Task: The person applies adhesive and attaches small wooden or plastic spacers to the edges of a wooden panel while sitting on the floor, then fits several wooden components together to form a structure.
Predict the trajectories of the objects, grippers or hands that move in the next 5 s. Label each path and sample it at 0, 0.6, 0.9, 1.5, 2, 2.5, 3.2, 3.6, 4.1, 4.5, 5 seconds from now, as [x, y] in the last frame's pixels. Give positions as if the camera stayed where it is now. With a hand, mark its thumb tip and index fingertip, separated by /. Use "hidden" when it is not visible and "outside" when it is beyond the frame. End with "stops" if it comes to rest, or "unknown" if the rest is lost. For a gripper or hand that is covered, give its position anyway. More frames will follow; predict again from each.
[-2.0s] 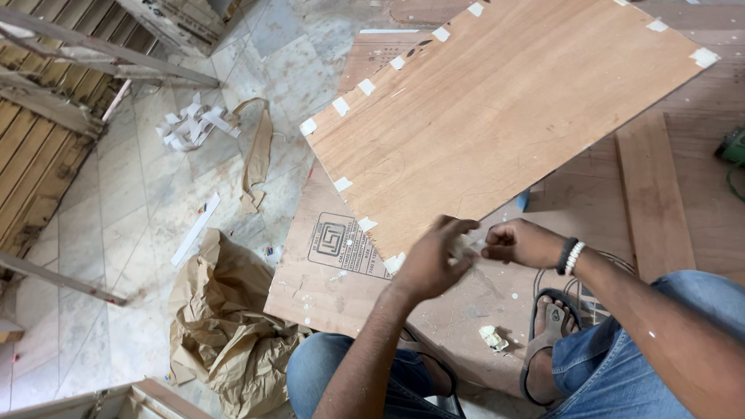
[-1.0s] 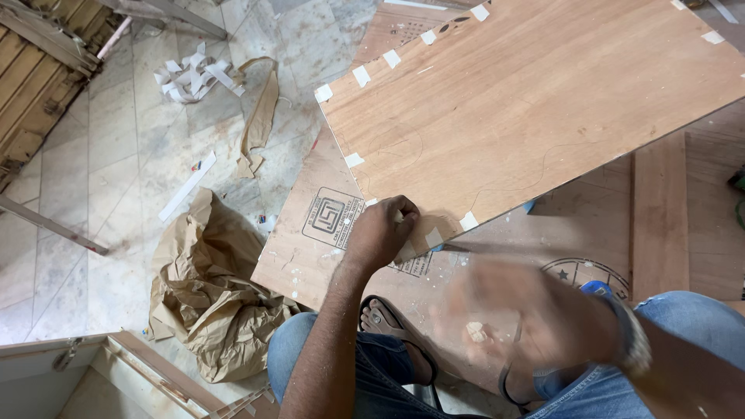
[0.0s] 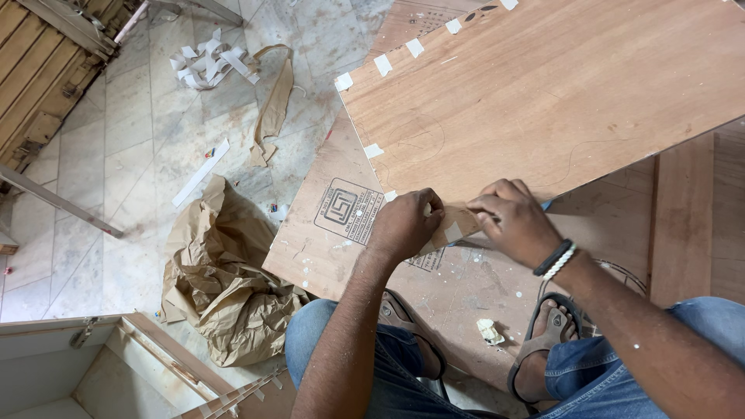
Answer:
plywood panel with taped edges: [539, 79] [541, 81] [538, 82] [548, 80] [554, 81] [543, 88] [551, 84] [549, 82] [550, 98] [530, 105] [529, 111]
crumpled ball of masking tape: hidden hidden hidden hidden hidden hidden hidden [472, 211] [408, 247] stops
masking tape piece: hidden [487, 218] [488, 215] [489, 212] [486, 214] hidden hidden hidden [465, 241] [465, 241] [491, 248]
left hand: [441, 213]/[434, 212] [457, 237]/[461, 218] [461, 237]/[460, 225] [461, 229]/[459, 217] [456, 230]/[456, 217] [457, 233]/[456, 218] [483, 244]/[471, 207] [487, 218]/[491, 207] [375, 171]/[372, 176] [394, 191]/[386, 206] [409, 204]/[392, 213]
right hand: [477, 219]/[474, 208] [492, 217]/[496, 207] [490, 215]/[496, 201] [492, 211]/[498, 202] [487, 210]/[493, 201] [490, 212]/[500, 211] [476, 271]/[483, 264] [500, 237]/[478, 228] [495, 236]/[498, 200] [520, 221]/[512, 193] [496, 249]/[498, 236]

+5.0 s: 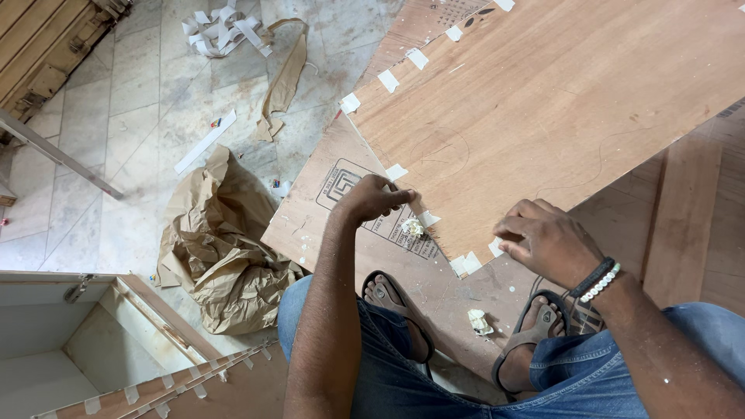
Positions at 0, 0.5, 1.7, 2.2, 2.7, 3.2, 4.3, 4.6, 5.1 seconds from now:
masking tape piece: [496, 247] [494, 250] [500, 252] [497, 252] [496, 258] [491, 257] hidden hidden [494, 303]
left hand: [414, 197]/[396, 205] [416, 197]/[397, 205] [415, 200]/[395, 204] [417, 196]/[391, 201] [418, 196]/[396, 200] [418, 193]/[398, 201] [424, 175]/[414, 210] [422, 174]/[413, 207] [415, 168]/[407, 202]
right hand: [500, 249]/[503, 235] [497, 248]/[503, 240] [519, 277]/[533, 281] [500, 241]/[504, 267] [503, 253]/[499, 270] [508, 255]/[498, 258] [526, 279]/[532, 280] [513, 293]/[515, 297] [503, 332]/[513, 337]

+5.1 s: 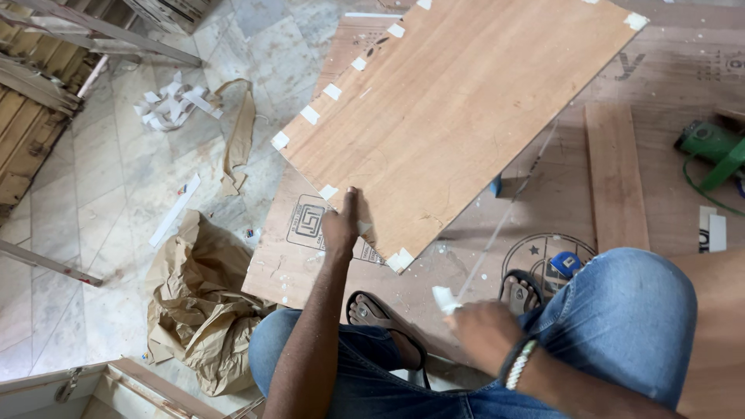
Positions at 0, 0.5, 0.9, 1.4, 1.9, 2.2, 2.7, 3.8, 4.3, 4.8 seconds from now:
plywood panel with taped edges: [454, 113] [444, 124] [428, 114] [428, 115] [445, 109] [445, 111] [447, 113] [431, 113] stops
masking tape piece: [445, 299] [409, 334] hidden hidden hidden hidden hidden hidden hidden hidden
left hand: [351, 193]/[354, 225] [377, 214]/[365, 249] [420, 240]/[426, 246] [388, 226]/[367, 252] [384, 224]/[373, 247] [384, 223]/[374, 246] [385, 222]/[376, 245] [391, 241]/[369, 247] [391, 246]/[366, 248] [404, 242]/[381, 257]
right hand: [457, 324]/[469, 326] [426, 347]/[412, 337] [413, 274]/[404, 201] [428, 264]/[432, 251] [431, 265]/[433, 253] [429, 262]/[434, 253] [448, 275]/[453, 268] [427, 282]/[431, 247] [427, 276]/[436, 261] [429, 262]/[432, 255]

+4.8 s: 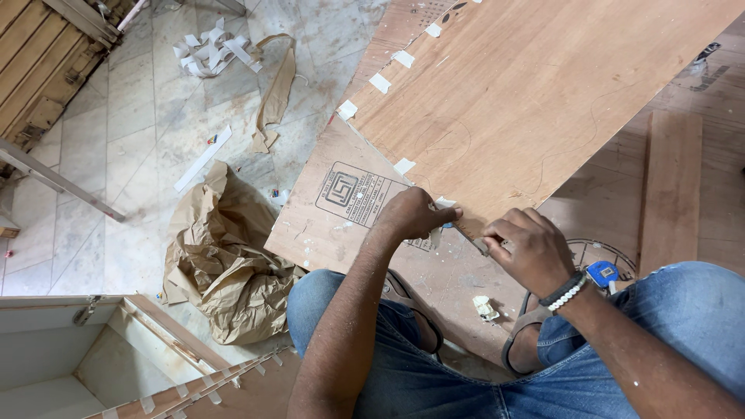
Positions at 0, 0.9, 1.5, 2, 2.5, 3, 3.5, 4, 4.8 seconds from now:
plywood panel with taped edges: [526, 81] [527, 88] [529, 93] [522, 98] [526, 87] [521, 81] [524, 96] [537, 96] [540, 71]
left hand: [459, 217]/[430, 229] [490, 224]/[474, 246] [484, 246]/[469, 258] [469, 255]/[457, 253] [478, 248]/[473, 245] [451, 282]/[441, 275] [532, 319]/[530, 319] [507, 265]/[501, 270] [474, 310]/[476, 305]
right hand: [487, 242]/[491, 234] [499, 245]/[478, 256] [489, 248]/[478, 246] [499, 236]/[490, 243] [505, 230]/[498, 241] [545, 222]/[530, 216] [528, 234]/[516, 236] [519, 231]/[506, 242] [520, 222]/[504, 222]

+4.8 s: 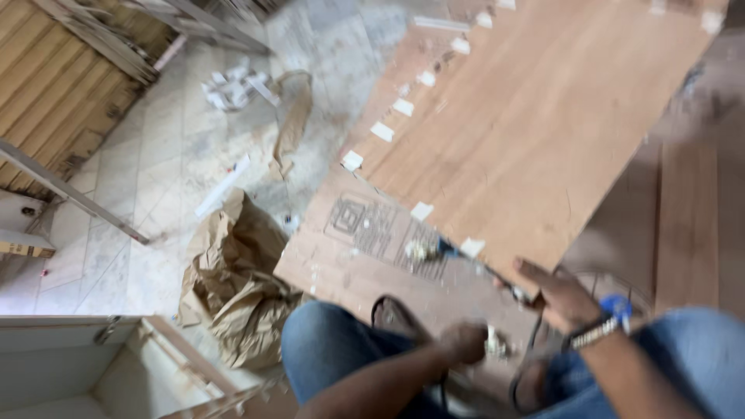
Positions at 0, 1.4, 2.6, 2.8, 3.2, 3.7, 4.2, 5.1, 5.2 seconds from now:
plywood panel with taped edges: [530, 122] [496, 123] [509, 131] [507, 133] [512, 133] [510, 140] [506, 135] [516, 146] [514, 146]
masking tape piece: [471, 247] [471, 247] [558, 255] [549, 257] [560, 264] [550, 273] [517, 285] hidden hidden
masking tape piece: [421, 211] [421, 211] [421, 211] [421, 211] [421, 211] hidden hidden [494, 243] [490, 246]
left hand: [479, 351]/[481, 345] [380, 224]/[365, 223] [484, 259]/[458, 231] [487, 256]/[459, 229] [504, 264]/[476, 228] [540, 265]/[531, 246] [547, 264]/[528, 250] [468, 246]/[453, 233] [468, 246]/[454, 233]
right hand: [518, 267]/[503, 265] [557, 242]/[579, 211] [551, 256]/[558, 257] [556, 264]/[561, 263] [575, 277]/[572, 280] [552, 281]/[543, 287] [522, 299]/[522, 295] [504, 259]/[504, 238] [502, 260]/[503, 244]

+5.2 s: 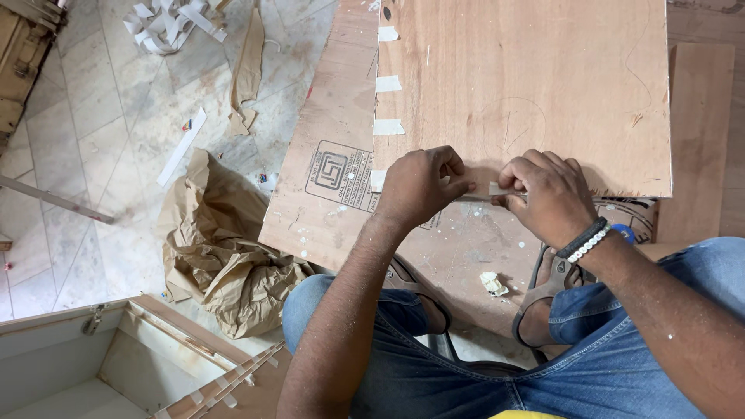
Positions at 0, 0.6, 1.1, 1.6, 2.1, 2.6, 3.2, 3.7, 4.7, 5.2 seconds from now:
plywood panel with taped edges: [520, 64] [518, 62] [517, 64] [525, 69] [524, 66] [523, 60] [557, 72] [564, 84] [555, 87] [562, 91]
masking tape piece: [496, 189] [489, 185] [495, 200] [497, 207] [458, 238] hidden hidden hidden hidden hidden
left hand: [470, 189]/[453, 176] [470, 180]/[452, 170] [476, 198]/[456, 170] [487, 204]/[480, 174] [501, 222]/[489, 186] [393, 139]/[381, 128] [472, 221]/[447, 220] [487, 235]/[503, 220] [467, 258]/[447, 243] [465, 256]/[447, 247]
right hand: [507, 199]/[508, 182] [491, 184]/[500, 181] [472, 255]/[469, 252] [501, 218]/[490, 227] [466, 246]/[468, 243] [502, 201]/[507, 178] [502, 205]/[504, 189] [514, 216]/[510, 201] [497, 264]/[492, 212] [494, 259]/[496, 217]

